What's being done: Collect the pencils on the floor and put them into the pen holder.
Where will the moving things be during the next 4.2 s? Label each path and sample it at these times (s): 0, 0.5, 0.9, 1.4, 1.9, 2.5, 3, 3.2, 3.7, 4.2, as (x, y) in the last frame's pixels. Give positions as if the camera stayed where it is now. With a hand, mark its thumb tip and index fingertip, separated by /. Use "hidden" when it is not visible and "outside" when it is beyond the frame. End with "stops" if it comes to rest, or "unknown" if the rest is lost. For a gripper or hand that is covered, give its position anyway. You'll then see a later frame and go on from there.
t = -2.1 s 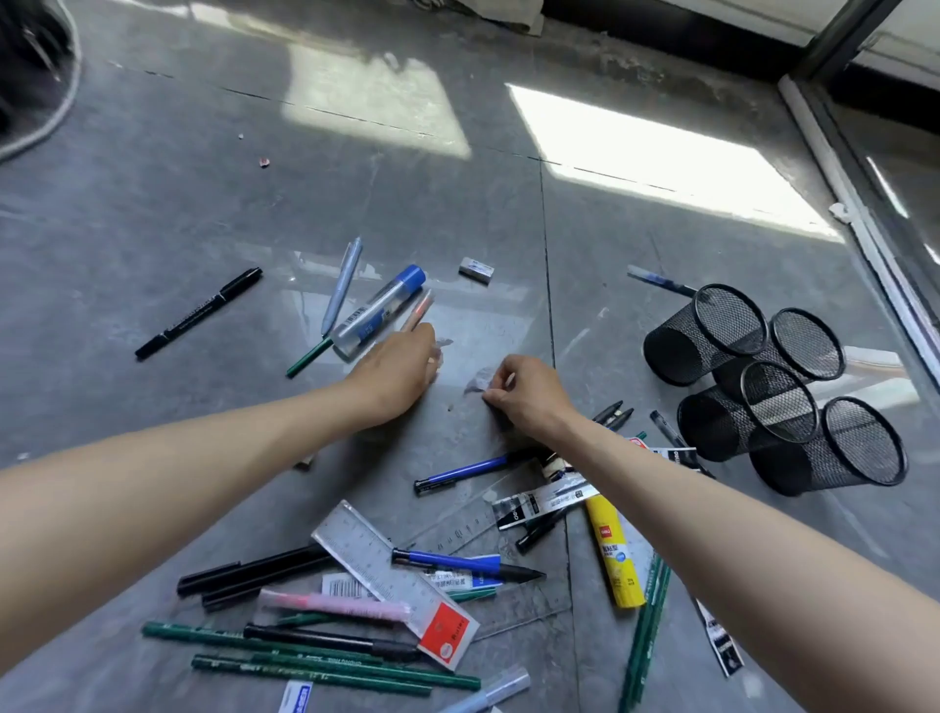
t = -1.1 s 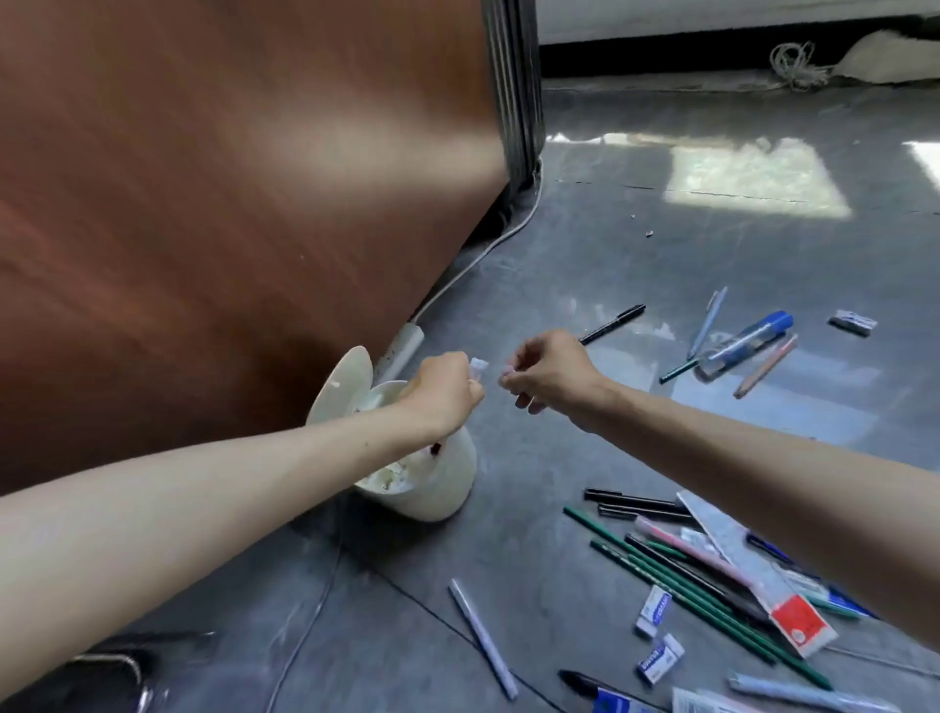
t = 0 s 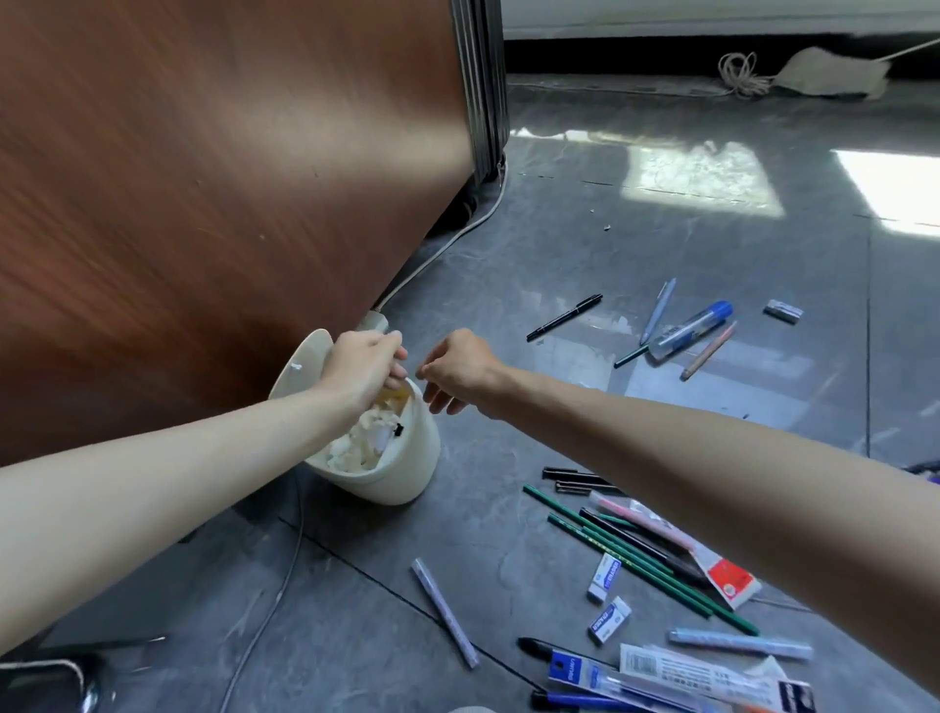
blue pen with black tip: hidden hidden hidden hidden (932, 481) (899, 492) (885, 478) (903, 467) (902, 516) outside
black ballpoint pen: hidden hidden hidden (927, 464) (918, 468) (896, 449) (886, 447) (886, 447) (899, 442) (931, 457)
pen refill packet with black end: (860, 524) (860, 524) (860, 524) outside outside outside outside outside outside outside
left hand: (392, 336)/(407, 357) (632, 390)/(643, 393) (922, 540)/(902, 495) (881, 482)/(875, 489) (861, 495)/(852, 491) (878, 490)/(866, 494) (850, 480)/(844, 461) (875, 474)/(844, 456) (890, 479)/(874, 470) (926, 496)/(884, 488)
right hand: (435, 374)/(425, 389) (680, 397)/(661, 398) outside outside outside (878, 517)/(923, 529) (911, 549)/(934, 548) (931, 514)/outside outside outside

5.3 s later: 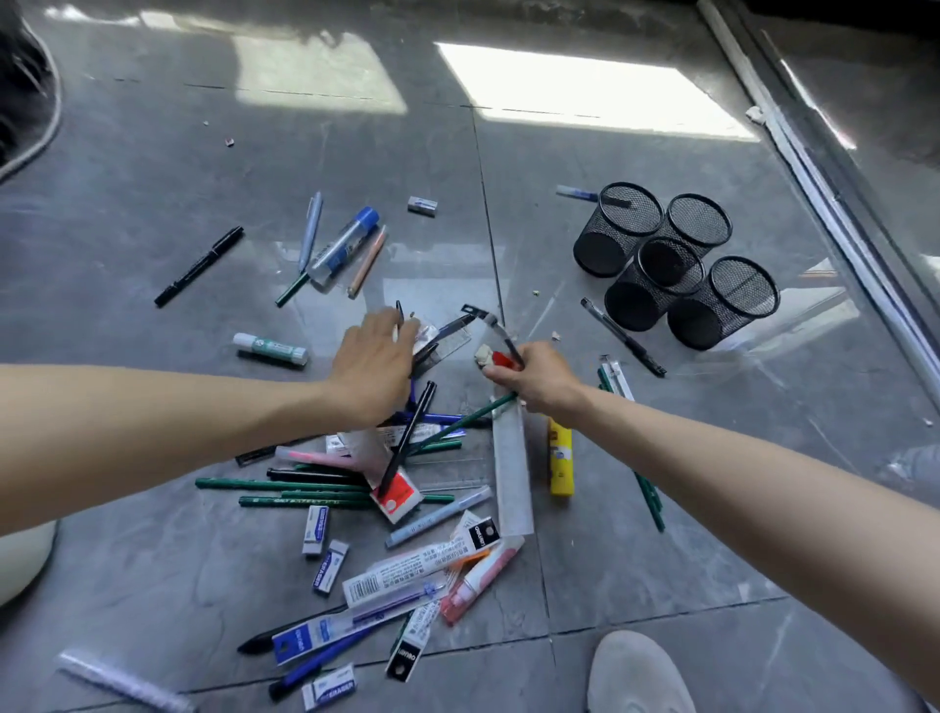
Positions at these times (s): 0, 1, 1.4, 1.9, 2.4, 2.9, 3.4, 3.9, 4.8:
torn white paper pieces: (485, 356) (555, 381) (522, 384) (533, 386) (544, 388) (545, 393) (562, 402) (484, 384) (283, 340)
ruler sleeve with red label: (379, 473) (329, 501) stops
ruler sleeve with red label: (510, 448) (392, 466) (386, 445) stops
blue ballpoint pen: hidden hidden (410, 352) (352, 335) stops
blue pen with black tip: (441, 335) (449, 327) (423, 326) stops
black ballpoint pen: (399, 316) (428, 330) (404, 347) (373, 369) (373, 369) (373, 369) (373, 369) (373, 369) hidden
pen refill packet with black end: (493, 329) (441, 402) (437, 376) (432, 349) (428, 368) stops
left hand: (399, 371)/(412, 324) (411, 384)/(440, 340) (477, 400)/(503, 343) (482, 361)/(500, 309) (556, 319)/(554, 290) (524, 354)/(499, 318) (562, 389)/(560, 340) (532, 411)/(568, 367) (293, 334)/(291, 351)
right hand: (482, 368)/(505, 377) (484, 379)/(473, 371) (500, 386)/(557, 335) (506, 359)/(512, 316) (610, 393)/(630, 361) (578, 406)/(569, 359) (558, 426)/(562, 370) (559, 390)/(555, 388) (320, 350)/(306, 356)

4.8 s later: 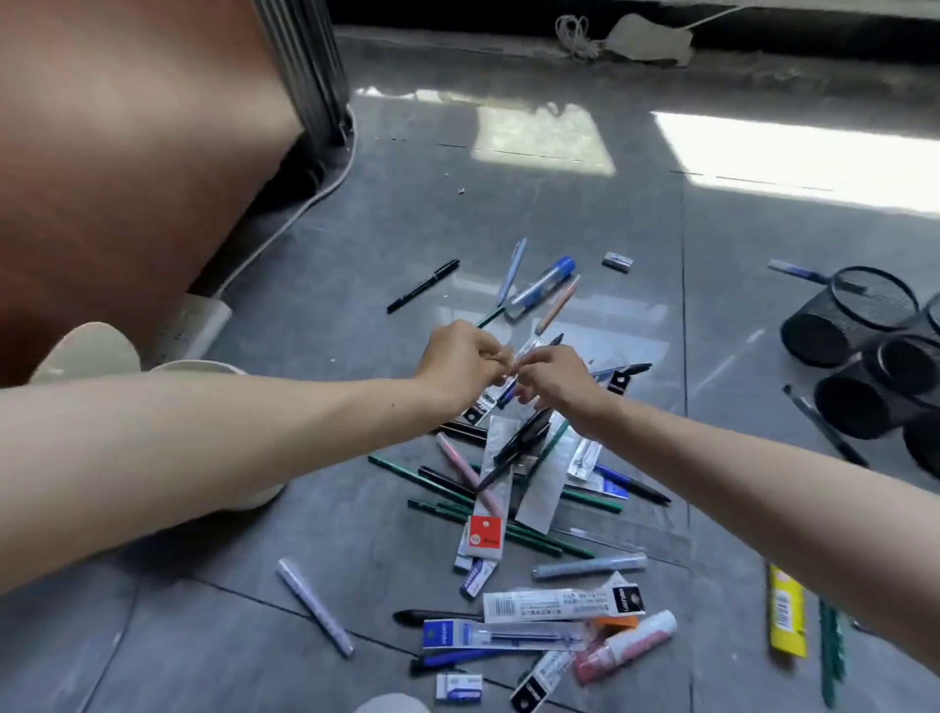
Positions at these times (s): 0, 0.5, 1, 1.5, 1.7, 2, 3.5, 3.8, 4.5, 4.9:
torn white paper pieces: (504, 363) (184, 380) (185, 420) hidden hidden hidden hidden hidden hidden hidden
bunch of green pencils: (831, 647) (831, 647) (831, 647) (831, 647) (845, 635) (851, 595) (790, 572) stops
yellow glue stick: (786, 609) (786, 609) (786, 609) (786, 609) (786, 609) (779, 653) (717, 616) stops
clear pen with blue end: (815, 276) (815, 276) (815, 276) (815, 276) (815, 276) (815, 276) (815, 276) (815, 276) (782, 273) (676, 352)
small wrapped eraser: (617, 263) (617, 263) (617, 263) (617, 263) (617, 263) (617, 263) (617, 263) (617, 263) (622, 262) (627, 314)
pen refill packet with black end: (851, 523) (851, 523) (851, 523) (851, 523) (859, 525) (741, 477) (689, 501) stops
left hand: (508, 360)/(503, 374) (179, 387)/(197, 398) (282, 360)/(297, 356) (610, 425)/(609, 397) (667, 512)/(673, 471) (657, 521)/(663, 482) (701, 381)/(708, 365) (704, 338)/(702, 319) (661, 299)/(658, 272) (651, 362)/(661, 335)
right hand: (521, 377)/(510, 380) (365, 437)/(344, 446) (435, 421)/(416, 430) (712, 462)/(739, 420) (786, 510)/(836, 496) (752, 514)/(769, 479) (742, 388)/(743, 377) (766, 315)/(765, 290) (741, 306)/(732, 301) (697, 451)/(668, 424)

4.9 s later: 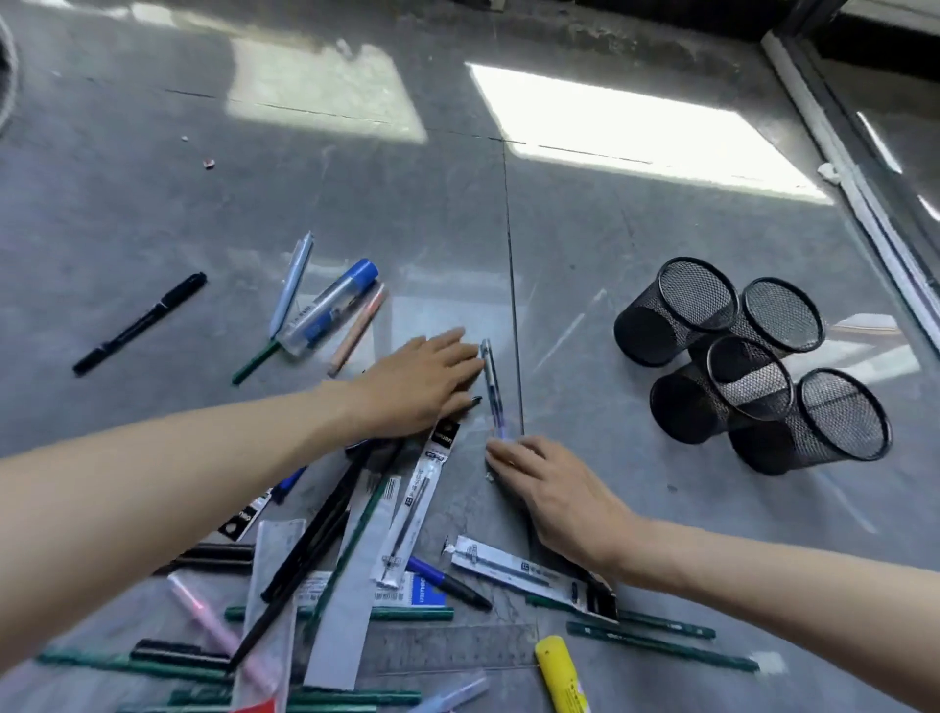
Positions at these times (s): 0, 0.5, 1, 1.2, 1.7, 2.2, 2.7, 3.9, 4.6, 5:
bunch of green pencils: (646, 635) (567, 604) (580, 564) (600, 573) (424, 555) (444, 562) (421, 577) (393, 570) (437, 571) (490, 593)
clear pen with blue end: (493, 390) (466, 488) stops
small wrapped eraser: (438, 334) (450, 456) (450, 456) (450, 456) (450, 456) (450, 456) (450, 456) hidden hidden hidden
pen refill packet with black end: (416, 503) (416, 503) (416, 503) (416, 503) (416, 503) (416, 503) (416, 503) (369, 706) outside outside
pen refill packet with black end: (532, 578) (518, 618) outside stops
left hand: (473, 395)/(484, 353) (324, 536)/(312, 492) (308, 598)/(311, 542) (320, 602)/(317, 546) (335, 582)/(325, 533) (373, 516)/(358, 501) (340, 608)/(336, 615) (259, 612)/(300, 610) (294, 674)/(321, 661) (310, 648)/(323, 637)
right hand: (533, 502)/(501, 467) (597, 605)/(580, 538) (641, 644)/(613, 562) (634, 624)/(622, 600) (436, 609)/(442, 597) (465, 626)/(486, 633) (414, 622)/(439, 606) (371, 653)/(410, 622) (437, 613)/(464, 621) (446, 551)/(455, 558)

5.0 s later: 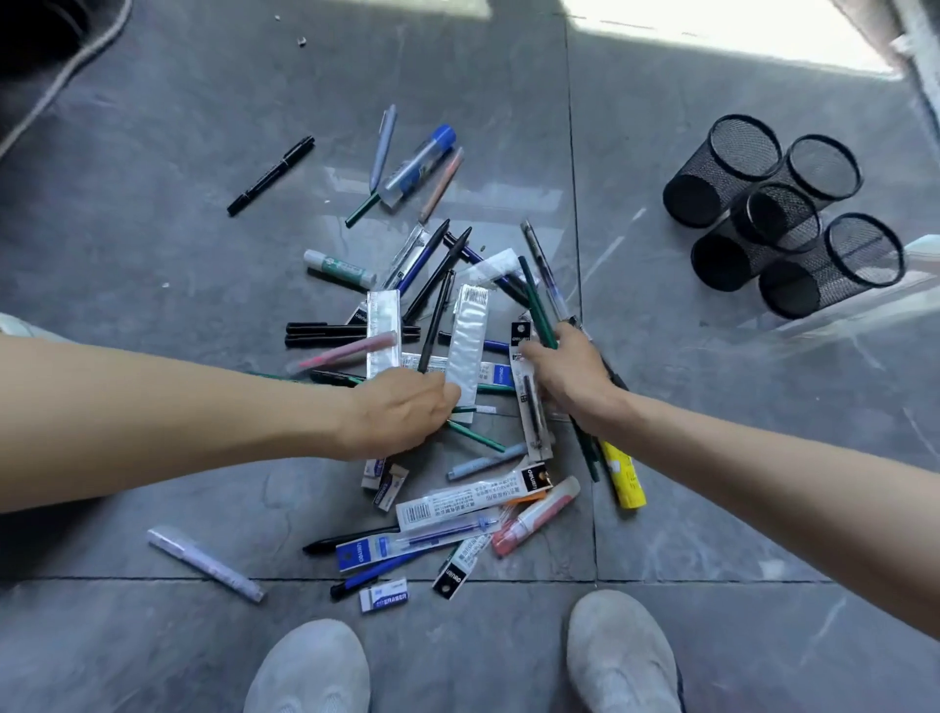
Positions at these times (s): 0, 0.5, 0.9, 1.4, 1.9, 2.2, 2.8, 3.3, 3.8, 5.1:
bunch of green pencils: (558, 368) (544, 365) (528, 372) (535, 381) (580, 368) (589, 366) (579, 345) (514, 365) (502, 374) (494, 334)
green pencil: (463, 431) (478, 339) (520, 355) (530, 350) hidden hidden hidden hidden hidden hidden
green pencil: hidden (495, 306) (495, 354) (520, 398) hidden hidden hidden hidden hidden hidden
green pencil: hidden hidden hidden hidden (503, 391) (515, 375) (486, 358) hidden hidden hidden
green pencil: (351, 404) (351, 404) (351, 404) (351, 404) (351, 404) (351, 404) (351, 404) (332, 394) (330, 424) hidden
green pencil: (363, 210) (363, 210) (363, 210) (363, 210) (363, 210) (363, 210) (363, 210) (363, 210) (363, 210) (372, 189)
ruler sleeve with red label: (467, 350) (467, 350) (467, 350) (467, 350) (467, 350) (467, 350) (406, 416) (408, 371) stops
left hand: (428, 396)/(434, 397) (483, 321)/(485, 322) (510, 323)/(511, 336) (510, 325)/(505, 314) (491, 389)/(490, 373) (510, 376)/(506, 359) (494, 346)/(484, 341) (335, 351)/(342, 348) (289, 410)/(308, 388) (369, 227)/(376, 219)
right hand: (524, 340)/(531, 345) (576, 268)/(503, 334) (500, 300)/(503, 343) (506, 304)/(487, 355) (525, 338)/(549, 351) (552, 318)/(560, 350) (543, 267)/(533, 313) (480, 315)/(479, 343) (443, 329)/(461, 353) (447, 287)/(470, 310)

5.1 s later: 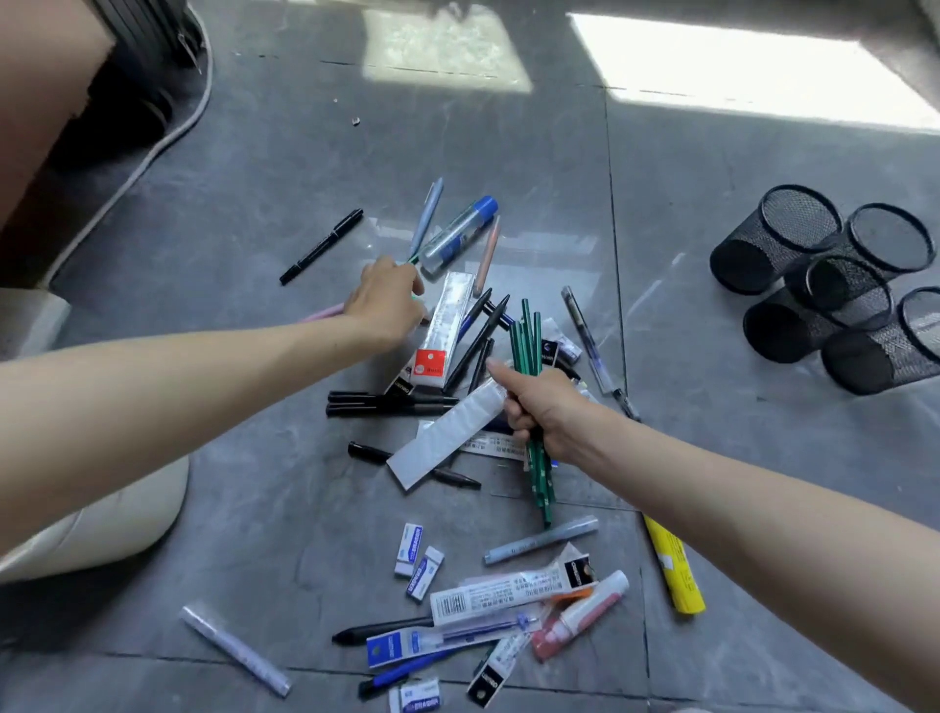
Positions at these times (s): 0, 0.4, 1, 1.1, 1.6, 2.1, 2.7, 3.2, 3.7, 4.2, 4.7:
bunch of green pencils: (535, 412) (529, 387) (558, 386) (556, 396) (619, 515) (640, 526) (647, 546) (656, 522) (604, 468) (633, 380) (641, 398)
green pencil: (416, 260) (441, 240) (517, 333) (535, 395) hidden hidden hidden hidden hidden hidden hidden
green pencil: hidden hidden hidden hidden hidden (478, 574) (513, 585) (574, 505) (595, 475) hidden hidden
white refill packet with barcode: (511, 591) (511, 591) (511, 591) (511, 591) (540, 569) (497, 475) (501, 512) stops
refill packet with blue end: (451, 637) (451, 637) (451, 637) (451, 637) (413, 611) (403, 473) (436, 494) stops
orange highlighter: (566, 595) (566, 595) (566, 595) (566, 595) (560, 556) (529, 479) (521, 475) stops
left hand: (412, 300)/(418, 291) (414, 260)/(405, 249) (512, 386)/(504, 387) (532, 428)/(525, 419) (461, 604)/(504, 582) (432, 518)/(449, 490) (545, 546)/(514, 526) (590, 471)/(583, 491) (556, 424)/(543, 439) (627, 365)/(634, 351) (613, 407)/(634, 398)
right hand: (487, 362)/(510, 387) (488, 345)/(498, 368) (522, 320)/(513, 353) (509, 342)/(519, 372) (557, 469)/(591, 504) (576, 505)/(604, 530) (582, 550)/(610, 507) (594, 464)/(599, 497) (534, 450)/(542, 459) (592, 364)/(588, 365) (600, 397)/(601, 410)

